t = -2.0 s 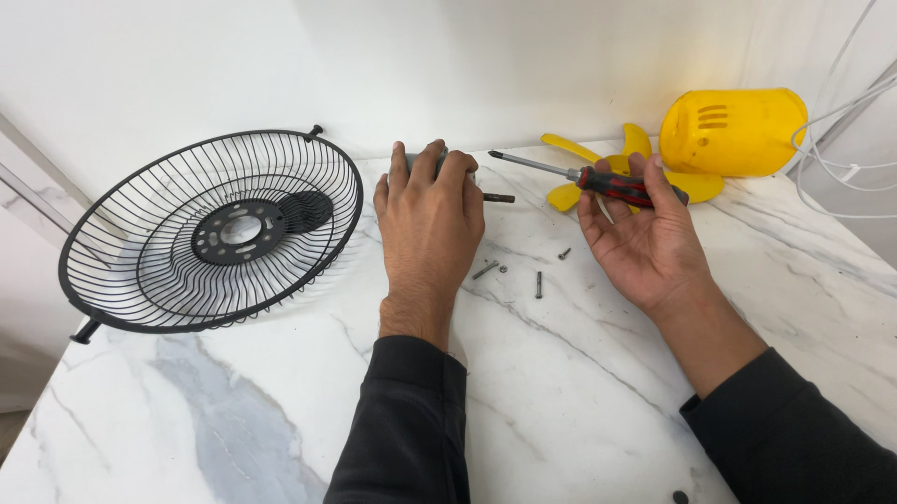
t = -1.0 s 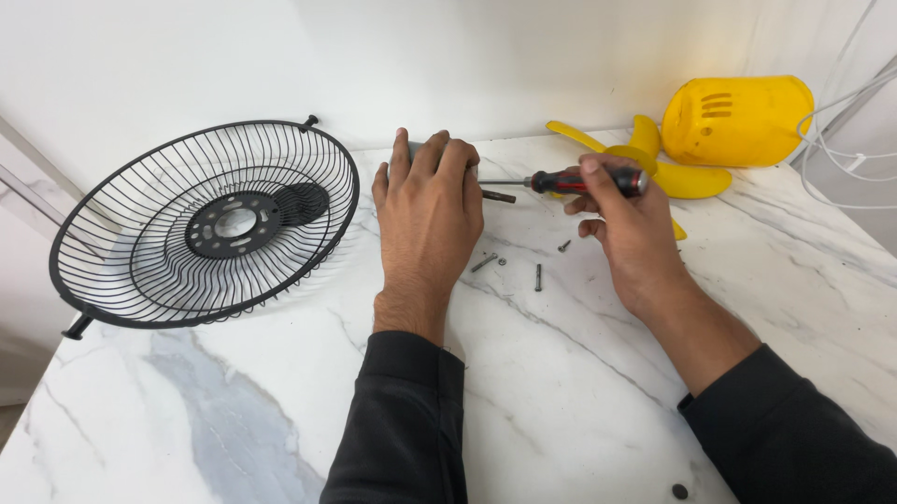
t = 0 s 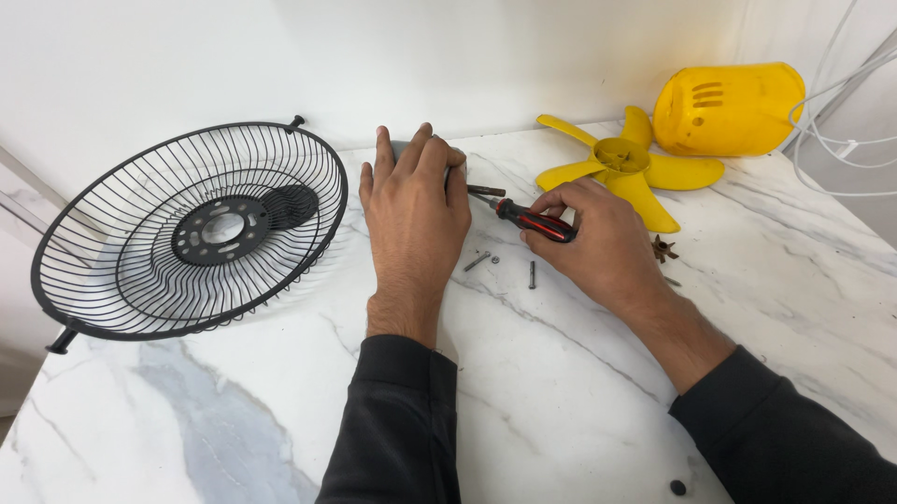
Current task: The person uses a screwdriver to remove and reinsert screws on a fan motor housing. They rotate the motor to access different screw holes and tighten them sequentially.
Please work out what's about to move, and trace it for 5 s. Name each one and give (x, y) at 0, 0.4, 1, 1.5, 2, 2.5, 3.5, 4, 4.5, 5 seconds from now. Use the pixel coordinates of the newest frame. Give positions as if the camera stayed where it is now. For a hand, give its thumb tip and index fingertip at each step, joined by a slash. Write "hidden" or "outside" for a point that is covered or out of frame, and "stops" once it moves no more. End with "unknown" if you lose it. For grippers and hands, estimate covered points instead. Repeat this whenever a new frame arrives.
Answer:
red and black screwdriver: (512, 211) (528, 193) (535, 192) stops
grey metal fan motor: (426, 174) (437, 175) (440, 170) (448, 172) stops
left hand: (455, 166)/(453, 164) (455, 173)/(453, 144) (465, 181)/(430, 125) (474, 186)/(440, 123) (471, 192)/(447, 134) (474, 200)/(470, 171) stops
right hand: (525, 242)/(539, 216) (533, 206)/(542, 194) (494, 185)/(497, 177) (477, 178)/(477, 191) (480, 181)/(476, 185) (481, 174)/(475, 187) (481, 188)/(477, 184) (482, 183)/(479, 179) (487, 186)/(494, 173) (486, 183)/(496, 168)

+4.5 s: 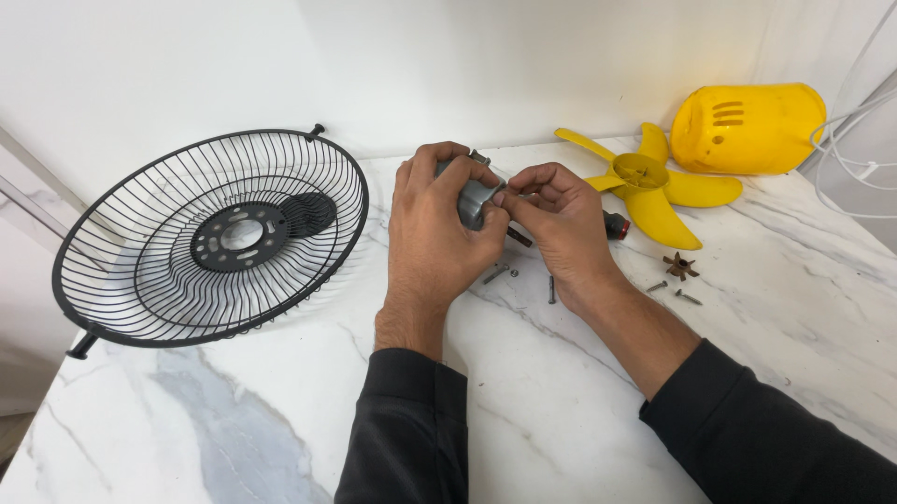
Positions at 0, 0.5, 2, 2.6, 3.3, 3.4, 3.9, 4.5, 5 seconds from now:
left hand: (492, 211)/(488, 189) (491, 209)/(489, 185) (492, 214)/(492, 180) (494, 210)/(491, 174) (491, 214)/(490, 177) (492, 215)/(492, 178) (488, 203)/(487, 170) (484, 211)/(493, 181) (485, 195)/(490, 174)
right hand: (503, 198)/(511, 186) (503, 195)/(513, 180) (503, 192)/(512, 182) (500, 192)/(507, 176) (503, 188)/(512, 172) (501, 189)/(512, 172) (496, 193)/(508, 171) (494, 193)/(509, 172) (487, 209)/(495, 171)

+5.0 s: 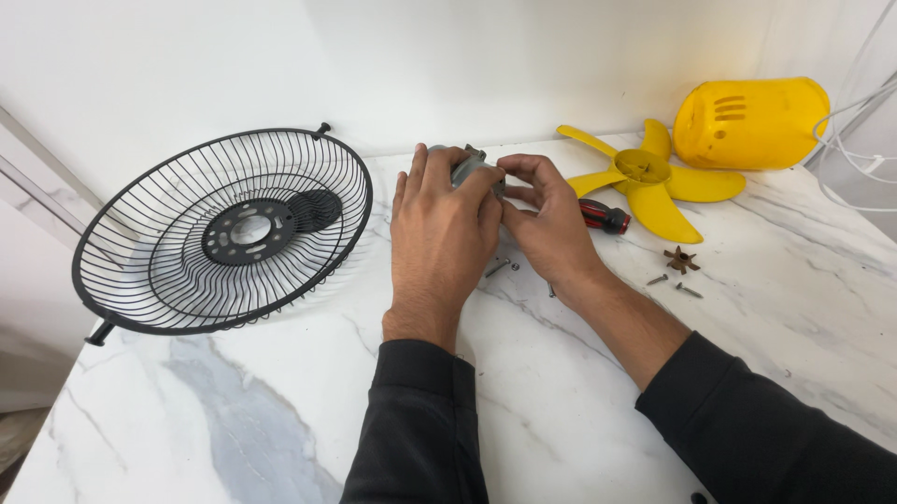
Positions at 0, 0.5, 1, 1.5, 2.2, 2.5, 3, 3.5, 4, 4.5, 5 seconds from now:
left hand: (489, 191)/(493, 171) (482, 184)/(481, 173) (478, 186)/(481, 172) (481, 186)/(479, 174) (477, 186)/(478, 176) (475, 182)/(477, 175) (471, 186)/(477, 177) (472, 191)/(482, 177) (476, 191)/(484, 173) (478, 191)/(472, 171) (498, 191)/(453, 147)
right hand: (490, 206)/(499, 168) (461, 252)/(486, 159) (464, 246)/(483, 159) (465, 246)/(485, 162) (470, 246)/(483, 161) (470, 244)/(483, 158) (471, 246)/(485, 163) (465, 245)/(487, 158) (474, 239)/(492, 163) (480, 224)/(497, 155) (502, 192)/(502, 180)

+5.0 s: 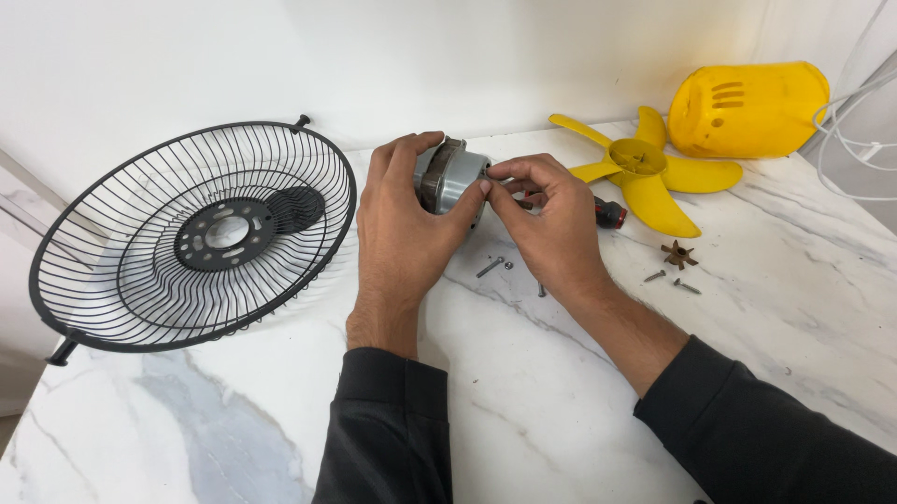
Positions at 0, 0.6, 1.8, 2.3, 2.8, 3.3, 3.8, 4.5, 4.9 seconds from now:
left hand: (483, 187)/(436, 143) (488, 200)/(445, 152) (492, 210)/(452, 162) (494, 208)/(453, 163) (492, 205)/(456, 157) stops
right hand: (488, 188)/(488, 175) (493, 179)/(486, 180) (489, 183)/(497, 171) (495, 181)/(507, 164) (494, 178)/(506, 162) (503, 178)/(505, 161) (494, 178)/(503, 162) (493, 183)/(505, 162) (491, 185)/(503, 166)

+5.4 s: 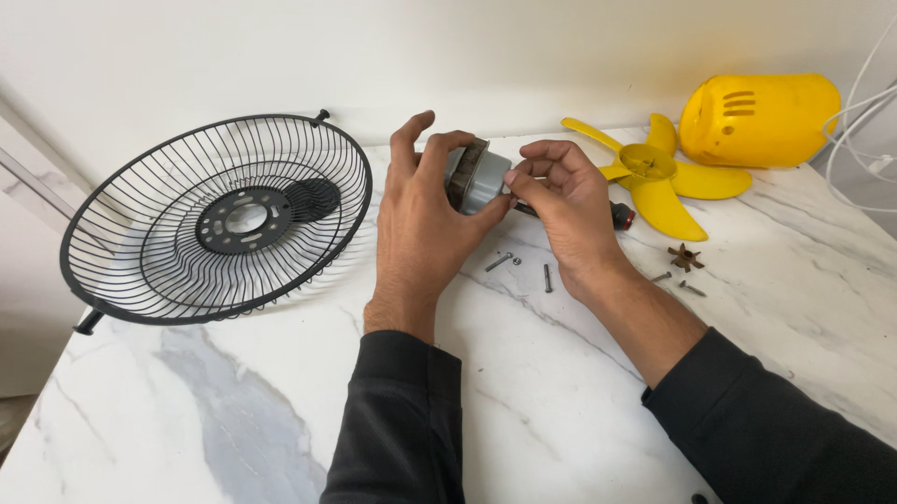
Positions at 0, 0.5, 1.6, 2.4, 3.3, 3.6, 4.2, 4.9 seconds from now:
red and black screwdriver: (562, 200) (562, 200) (562, 200) (562, 200) (558, 190) (548, 189) (553, 186) (590, 96)
grey metal fan motor: (472, 178) (470, 176) (470, 175) (469, 174) (456, 169) (455, 165) (448, 164) (445, 158)
left hand: (513, 201)/(468, 143) (503, 202)/(464, 144) (499, 207)/(473, 144) (491, 200)/(469, 144) (485, 181)/(475, 153) (485, 183)/(491, 168) (472, 168)/(475, 155) (472, 167)/(463, 136)
right hand: (512, 180)/(522, 157) (517, 174)/(521, 158) (506, 175)/(521, 154) (515, 180)/(525, 156) (555, 212)/(561, 183) (546, 211)/(550, 183) (548, 201)/(543, 174) (630, 120)/(634, 104)

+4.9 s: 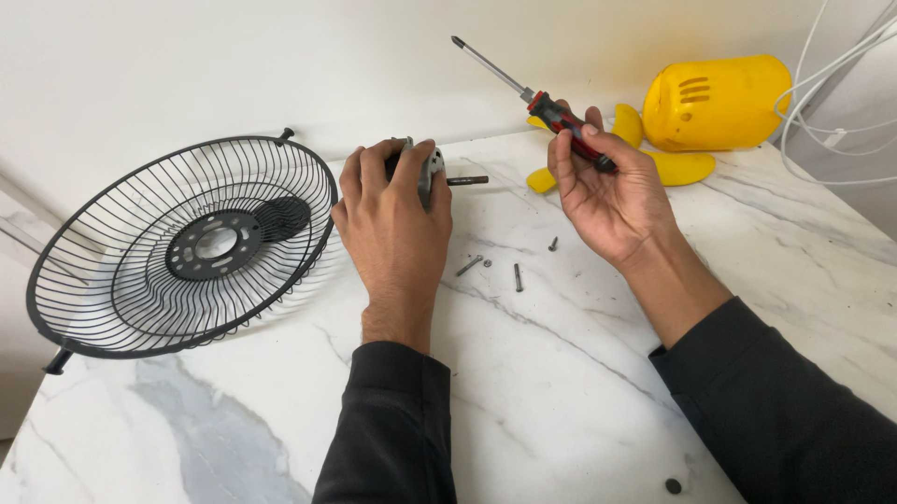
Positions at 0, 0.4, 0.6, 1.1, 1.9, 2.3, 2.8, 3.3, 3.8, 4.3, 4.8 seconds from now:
red and black screwdriver: (542, 106) (535, 136) (538, 143) (543, 150) (542, 148) (540, 149) (542, 147) (543, 149) (544, 154) stops
left hand: (437, 181)/(426, 151) (435, 176)/(425, 154) (432, 176)/(421, 157) (437, 178)/(417, 160) (437, 180)/(422, 154) (439, 178)/(422, 153) (439, 179)/(423, 150) (441, 182)/(427, 153) (444, 182)/(430, 154) (440, 188)/(443, 164) (440, 182)/(441, 172)
right hand: (584, 126)/(588, 111) (584, 123)/(580, 134) (589, 126)/(578, 137) (589, 126)/(578, 136) (590, 126)/(579, 137) (586, 128)/(574, 139) (593, 121)/(581, 134) (596, 119)/(584, 132) (593, 122)/(582, 138) (599, 124)/(583, 137) (608, 125)/(581, 138)

